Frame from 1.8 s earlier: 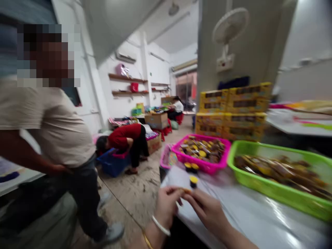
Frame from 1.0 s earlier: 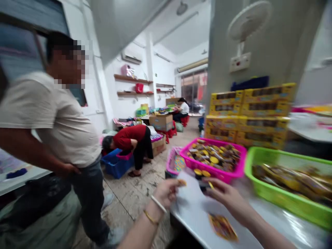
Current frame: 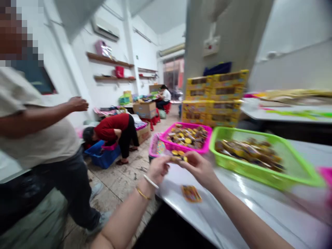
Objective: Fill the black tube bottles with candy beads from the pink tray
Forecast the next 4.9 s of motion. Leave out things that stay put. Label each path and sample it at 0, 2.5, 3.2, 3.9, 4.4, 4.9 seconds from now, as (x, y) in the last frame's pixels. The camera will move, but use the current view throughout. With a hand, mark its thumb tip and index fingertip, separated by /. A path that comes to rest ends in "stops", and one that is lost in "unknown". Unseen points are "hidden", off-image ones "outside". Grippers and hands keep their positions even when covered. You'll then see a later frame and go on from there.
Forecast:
black tube with yellow cap: (179, 160) (157, 171) (198, 153) hidden hidden hidden
yellow printed label sleeve: (173, 159) (155, 170) (196, 153) hidden hidden hidden
yellow printed label sleeve: hidden hidden hidden (191, 193) (180, 175) (185, 178)
left hand: (175, 157)/(173, 160) (156, 159)/(157, 168) (173, 163)/(178, 172) (178, 183)/(173, 184) (181, 175)/(177, 181) (173, 174)/(172, 179)
right hand: (182, 163)/(186, 160) (156, 169)/(153, 166) (203, 153)/(201, 147) (187, 192)/(188, 190) (178, 177)/(177, 163) (182, 176)/(185, 181)

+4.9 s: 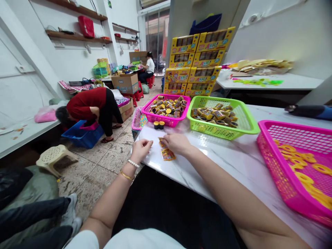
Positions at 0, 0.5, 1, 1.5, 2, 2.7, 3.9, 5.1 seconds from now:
black tube with yellow cap: (156, 125) (156, 125) (156, 125) (156, 125) (156, 125) (156, 125) (132, 111) (127, 114)
yellow printed label sleeve: (163, 142) (169, 134) (157, 137) (151, 141) (151, 143) (151, 141) (138, 128) (139, 126)
left hand: (152, 141)/(152, 145) (153, 140)/(152, 145) (150, 136)/(150, 139) (147, 141)/(147, 144) (148, 142)/(148, 145) (148, 143)/(147, 145) (137, 128)/(137, 128) (144, 124)/(147, 125)
right hand: (160, 141)/(163, 145) (167, 132)/(167, 133) (156, 133)/(157, 141) (153, 139)/(155, 147) (151, 140)/(158, 150) (151, 142)/(152, 144) (149, 123)/(149, 119) (149, 130)/(145, 125)

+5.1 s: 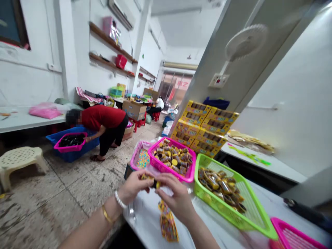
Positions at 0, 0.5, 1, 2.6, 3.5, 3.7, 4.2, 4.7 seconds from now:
black tube with yellow cap: (154, 183) (152, 180) (148, 184) (200, 172) hidden hidden hidden hidden
black tube with yellow cap: (164, 177) (164, 177) (164, 177) (164, 177) (168, 187) (165, 187) stops
yellow printed label sleeve: (147, 178) (149, 178) (147, 184) (199, 172) hidden hidden hidden hidden
yellow printed label sleeve: hidden hidden hidden hidden (163, 208) (161, 201) (154, 187) (147, 188)
left hand: (156, 181)/(155, 178) (153, 180)/(152, 177) (150, 184)/(149, 179) (145, 181)/(146, 187) (162, 203)/(160, 202) (158, 194)/(157, 196) (143, 184)/(144, 188) (143, 187)/(144, 190)
right hand: (157, 188)/(155, 180) (157, 185)/(157, 178) (150, 188)/(152, 176) (193, 174)/(194, 169) (168, 191)/(167, 180) (170, 185)/(171, 176) (155, 181)/(153, 193) (150, 185)/(148, 197)

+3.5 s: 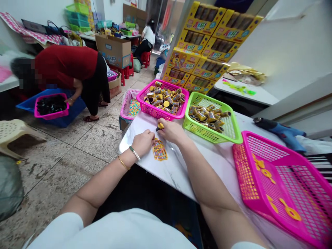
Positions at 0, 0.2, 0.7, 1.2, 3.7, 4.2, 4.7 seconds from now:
black tube with yellow cap: (160, 127) (155, 127) (155, 127) (155, 127) hidden (158, 128) (151, 120)
yellow printed label sleeve: (156, 143) (153, 139) (144, 129) (137, 131) (121, 140) (135, 124) (142, 121)
left hand: (155, 140)/(153, 140) (150, 135)/(149, 136) (131, 128)/(133, 132) (132, 131)/(135, 133) (123, 137)/(122, 140) (135, 122)/(132, 124) (141, 120)/(140, 120)
right hand: (160, 131)/(158, 123) (161, 125)/(162, 117) (144, 124)/(144, 134) (140, 128)/(140, 138) (148, 129)/(148, 130) (161, 129)/(158, 125) (155, 122)/(156, 118)

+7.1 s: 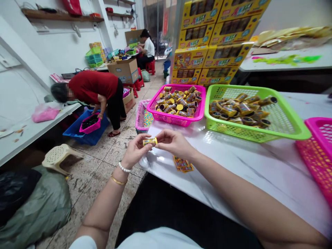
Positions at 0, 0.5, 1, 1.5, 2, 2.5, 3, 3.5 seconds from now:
black tube with yellow cap: (150, 142) (153, 141) (155, 143) (154, 144) (151, 151) hidden hidden hidden
yellow printed label sleeve: (149, 142) (152, 141) (154, 142) (153, 143) (151, 151) hidden hidden hidden
pink basket of yellow plastic pieces: (318, 149) (318, 149) (318, 149) (318, 149) (318, 149) (318, 149) (318, 149) outside
left hand: (153, 144)/(152, 138) (152, 138)/(151, 141) (151, 135)/(154, 143) (150, 134)/(154, 145) (147, 141)/(149, 153) (155, 158)/(155, 155) (161, 164)/(158, 159) (176, 164)/(169, 161)

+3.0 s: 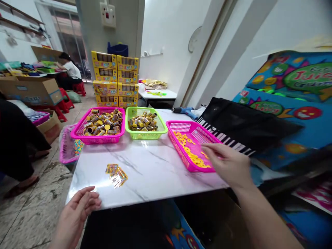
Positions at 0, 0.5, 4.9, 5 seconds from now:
pink basket of yellow plastic pieces: (193, 144) (201, 147) (199, 141) (199, 141)
left hand: (91, 193)/(91, 189) (106, 184)/(103, 184) (153, 141)/(148, 139) (153, 141)/(149, 139)
right hand: (202, 153)/(199, 151) (204, 176)/(203, 176) (162, 145)/(166, 140) (161, 145)/(166, 140)

